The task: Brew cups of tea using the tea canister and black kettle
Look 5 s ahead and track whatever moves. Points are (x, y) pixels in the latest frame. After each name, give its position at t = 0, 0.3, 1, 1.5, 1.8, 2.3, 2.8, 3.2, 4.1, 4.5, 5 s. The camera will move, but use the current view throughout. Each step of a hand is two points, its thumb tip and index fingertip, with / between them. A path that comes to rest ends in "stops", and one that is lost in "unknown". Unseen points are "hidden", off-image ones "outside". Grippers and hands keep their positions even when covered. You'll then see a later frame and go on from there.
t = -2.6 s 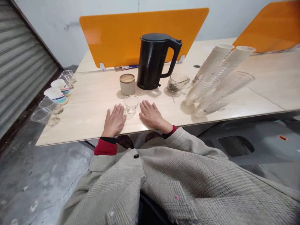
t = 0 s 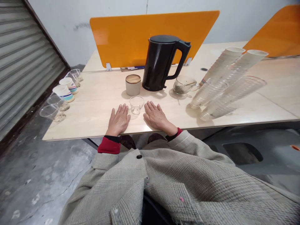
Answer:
long gold spoon: (187, 84) (187, 84) (187, 84) (187, 84) (187, 84) (193, 83) (174, 86) (155, 89) (141, 102) (141, 102) (149, 93)

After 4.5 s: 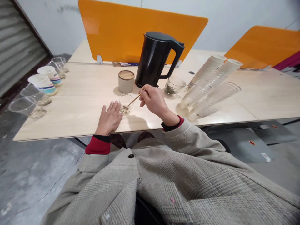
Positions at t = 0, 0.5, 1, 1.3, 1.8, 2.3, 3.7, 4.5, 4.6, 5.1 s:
long gold spoon: (134, 100) (144, 91) (165, 87) (174, 85) (178, 84) stops
right hand: (139, 88)/(141, 95) (157, 77)/(154, 86) unknown

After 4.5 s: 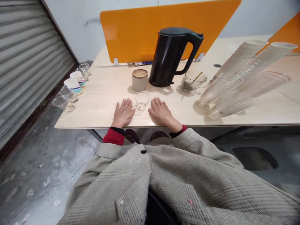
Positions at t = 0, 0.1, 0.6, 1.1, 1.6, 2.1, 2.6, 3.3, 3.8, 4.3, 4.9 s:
left hand: (134, 109)/(132, 101) (134, 109)/(132, 101) (134, 109)/(131, 101) (134, 109)/(131, 101) (134, 109)/(131, 101) (134, 109)/(131, 101) (134, 109)/(131, 101) (134, 109)/(131, 101) (133, 109)/(131, 101) (133, 109)/(131, 101) (140, 111)/(130, 96)

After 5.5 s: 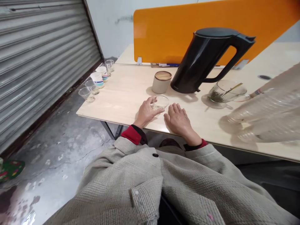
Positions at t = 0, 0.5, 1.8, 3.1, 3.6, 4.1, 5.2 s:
clear plastic cup: (159, 104) (83, 105) stops
clear plastic cup: (110, 64) (110, 64) (110, 64) (112, 66) (115, 67) (115, 72) (114, 69)
left hand: (165, 110)/(158, 98) (92, 104)/(81, 102) (111, 111)/(110, 109) (117, 109)/(117, 108) (118, 110)/(118, 110) (117, 109)/(117, 109) (116, 108)/(117, 108)
right hand: (166, 114)/(170, 106) (166, 114)/(169, 107) (161, 106)/(163, 98) (117, 67)/(115, 67) (122, 66)/(121, 67) (122, 72)/(121, 73) (115, 78)/(112, 76)

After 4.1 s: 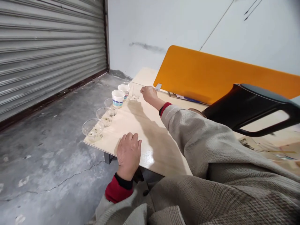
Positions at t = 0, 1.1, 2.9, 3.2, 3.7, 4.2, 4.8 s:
clear plastic cup: hidden hidden hidden (267, 156) (201, 143) (212, 145) (212, 145)
beige ceramic tea canister: (196, 114) (196, 114) (196, 114) (196, 114) (196, 114) (196, 114) (187, 117)
left hand: (138, 140)/(137, 138) (138, 138)/(136, 137) (140, 133)/(133, 131) (140, 135)/(136, 131) (138, 135)/(135, 132) stops
right hand: (144, 93)/(141, 93) (143, 101)/(138, 98) outside (250, 152)/(240, 155) (192, 142)/(189, 145) (216, 126)/(213, 117) (186, 112)/(192, 104)

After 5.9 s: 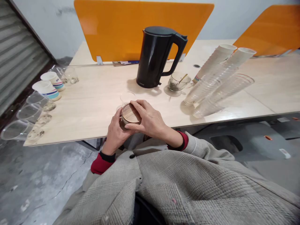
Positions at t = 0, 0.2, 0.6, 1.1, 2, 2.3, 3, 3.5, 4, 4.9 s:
long gold spoon: (181, 80) (181, 80) (181, 80) (181, 80) (189, 71) (159, 95) (138, 114) (144, 105) (138, 112) (147, 101)
round wooden canister lid: (131, 114) (130, 114) (131, 112) (160, 106) stops
right hand: (123, 126)/(127, 103) (122, 123)/(127, 102) (122, 119)/(127, 102) (152, 106)/(159, 98) (197, 66)/(191, 71) (183, 100)/(171, 98) (144, 114)/(139, 117) (157, 100)/(152, 105) (147, 107)/(143, 112) (163, 89)/(158, 96)

